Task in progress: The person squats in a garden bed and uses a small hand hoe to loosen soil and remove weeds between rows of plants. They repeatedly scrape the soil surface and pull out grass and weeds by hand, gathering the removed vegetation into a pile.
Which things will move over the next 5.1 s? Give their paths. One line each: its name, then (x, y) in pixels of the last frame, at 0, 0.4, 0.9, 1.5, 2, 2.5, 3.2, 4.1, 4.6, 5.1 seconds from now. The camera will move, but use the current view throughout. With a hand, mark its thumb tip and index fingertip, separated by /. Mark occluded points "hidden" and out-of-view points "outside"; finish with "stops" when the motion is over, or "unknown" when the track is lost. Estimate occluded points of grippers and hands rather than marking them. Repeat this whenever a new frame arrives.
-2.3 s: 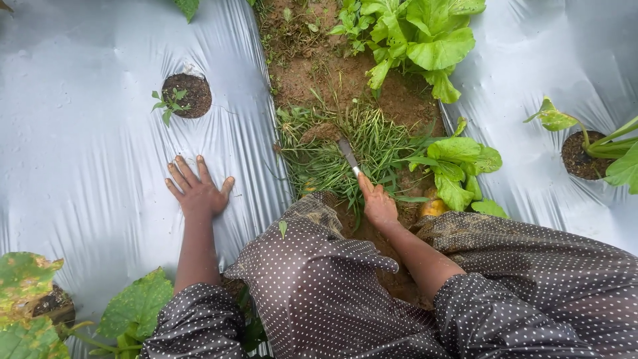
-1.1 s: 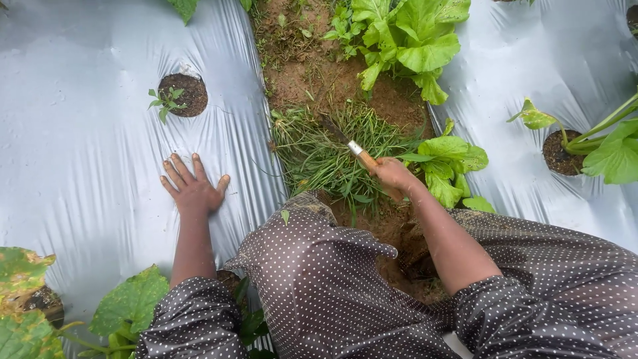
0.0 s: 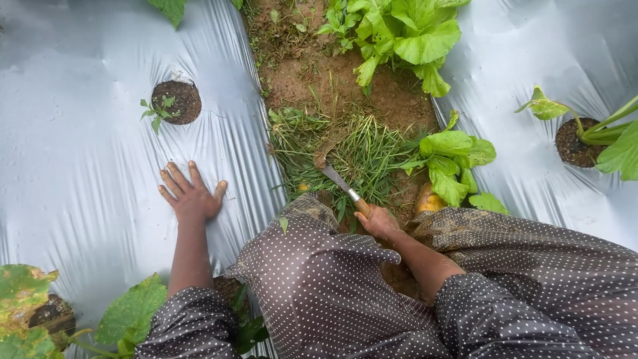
sickle with wooden handle: (351, 192) (337, 185) (350, 190) (341, 174) (354, 177) (362, 180) (340, 139) (425, 74) (482, 119) (469, 124)
left hand: (225, 180)/(190, 165) (226, 180)/(190, 166) (226, 180)/(190, 165) (225, 180)/(190, 165) (225, 180)/(190, 165) (224, 179)/(188, 164) (225, 181)/(190, 165) (268, 123)/(229, 85) (419, 117)/(426, 57) (404, 131)/(408, 82)
right hand: (353, 214)/(366, 216) (346, 202)/(358, 201) (355, 204)/(367, 213) (347, 194)/(358, 193) (354, 195)/(366, 201) (361, 196)/(374, 206) (346, 164)/(344, 165) (448, 98)/(452, 100) (503, 143)/(509, 149) (491, 145)/(499, 148)

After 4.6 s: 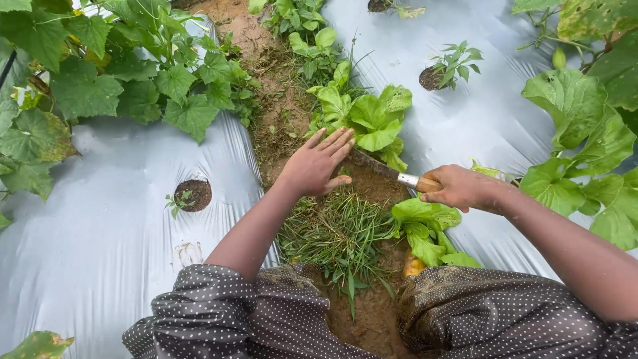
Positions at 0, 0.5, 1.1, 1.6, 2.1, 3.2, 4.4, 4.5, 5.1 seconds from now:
sickle with wooden handle: (406, 179) (403, 185) (402, 183) (397, 187) (399, 183) (402, 176) (413, 165) (414, 164) (416, 159)
left hand: (354, 181)/(353, 142) (350, 194)/(350, 160) (344, 196)/(350, 169) (340, 199)/(344, 175) (341, 196)/(344, 172) (343, 193)/(343, 168) (339, 195)/(342, 170) (337, 196)/(341, 171) (331, 197)/(324, 189)
right hand: (425, 196)/(433, 200) (423, 199)/(431, 202) (423, 199)/(428, 201) (418, 202)/(423, 205) (418, 199)/(425, 204) (416, 194)/(430, 199) (427, 182)/(437, 190) (427, 181)/(438, 189) (426, 179)/(436, 184)

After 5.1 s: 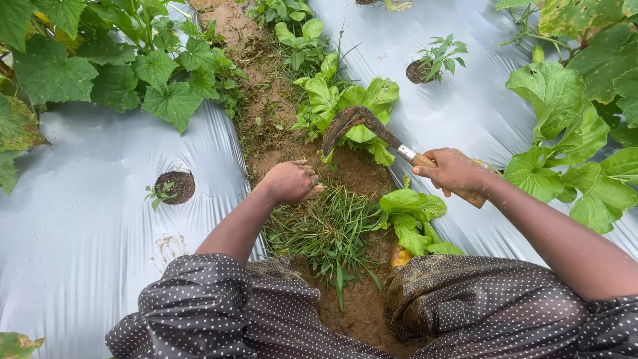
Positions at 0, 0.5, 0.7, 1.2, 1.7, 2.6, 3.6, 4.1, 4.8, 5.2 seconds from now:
sickle with wooden handle: (405, 152) (388, 174) (387, 172) (387, 171) (388, 168) (391, 167) (318, 194) (318, 204) (317, 202) (291, 203)
left hand: (320, 190)/(312, 183) (315, 183)/(328, 159) (315, 183)/(327, 158) (313, 188)/(328, 158) (316, 188)/(324, 160) (318, 185)/(325, 152) (223, 253)/(216, 236) stops
right hand: (416, 171)/(424, 176) (405, 189)/(412, 184) (405, 187)/(409, 185) (404, 185)/(408, 183) (404, 183)/(408, 183) (408, 183)/(412, 182) (339, 200)/(341, 191) (332, 210)/(337, 205) (324, 207)/(335, 202) (299, 210)/(309, 205)

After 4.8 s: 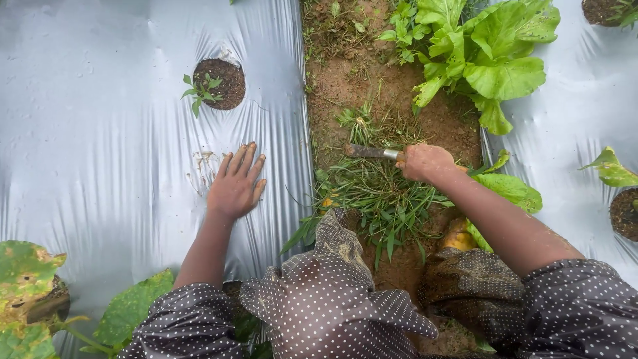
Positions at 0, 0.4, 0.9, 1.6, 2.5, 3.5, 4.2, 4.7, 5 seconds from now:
sickle with wooden handle: (390, 154) (360, 147) (363, 156) (366, 150) (363, 148) (378, 135) (465, 182) (440, 204) (443, 164)
bunch of grassy weeds: (377, 191) (377, 191) (377, 191) (377, 191) (377, 191) (377, 191) (377, 191) (390, 171) (384, 143)
right hand: (399, 164)/(410, 160) (371, 161)/(381, 155) (376, 166)/(381, 156) (375, 156)/(387, 147) (368, 155)/(384, 151) (379, 139)/(393, 148) (486, 195)/(495, 183) (458, 201)/(460, 200) (460, 168)/(463, 159)

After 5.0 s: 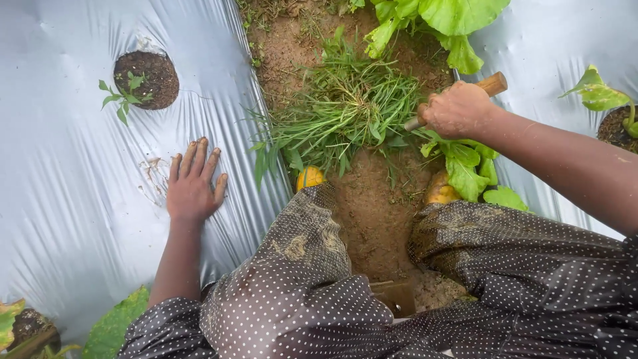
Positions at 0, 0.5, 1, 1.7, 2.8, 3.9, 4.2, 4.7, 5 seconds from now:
sickle with wooden handle: (412, 124) (391, 114) (372, 86) (351, 89) (365, 122) (385, 136) (388, 135) (390, 131) (386, 137)
bunch of grassy weeds: (346, 112) (346, 90) (338, 114) (328, 106) (330, 112) (327, 110) (326, 111) (320, 105) (318, 119)
left hand: (225, 175)/(217, 151) (227, 176)/(220, 151) (226, 174)/(219, 149) (346, 169)/(346, 122) (331, 126)/(341, 99) (332, 120)/(344, 94) (331, 117)/(349, 90) (323, 114)/(343, 80) (326, 150)/(334, 101)
right hand: (429, 125)/(433, 114) (407, 125)/(417, 110) (380, 103)/(391, 101) (355, 102)/(364, 103) (380, 131)/(378, 134) (385, 168)/(391, 158) (393, 166)/(394, 153) (397, 160)/(393, 147) (392, 162)/(389, 156)

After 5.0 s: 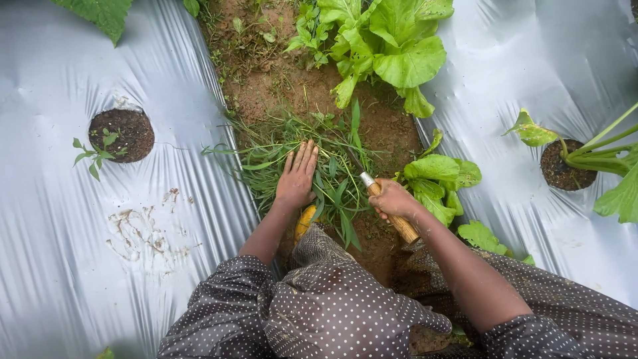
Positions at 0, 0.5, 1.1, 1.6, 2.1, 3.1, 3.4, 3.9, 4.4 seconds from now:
sickle with wooden handle: (366, 178) (364, 135) (340, 111) (343, 116) (348, 139) (360, 183) (361, 183) (363, 151) (391, 119)
bunch of grassy weeds: (301, 165) (308, 152) (301, 151) (299, 149) (296, 153) (302, 163) (299, 158) (291, 125) (284, 73)
left hand: (311, 193)/(316, 149) (310, 193)/(309, 150) (306, 195)/(309, 149) (308, 195)/(309, 149) (306, 191)/(309, 147) (302, 181)/(315, 148) (303, 172)/(317, 145) (290, 134)/(306, 103) (269, 90)/(302, 37)
right hand: (374, 202)/(370, 196) (358, 148)/(358, 151) (340, 109)/(335, 123) (340, 119)/(340, 132) (347, 142)/(350, 156) (370, 206)/(372, 201) (373, 209)/(374, 197) (379, 180)/(375, 169) (408, 167)/(410, 131)

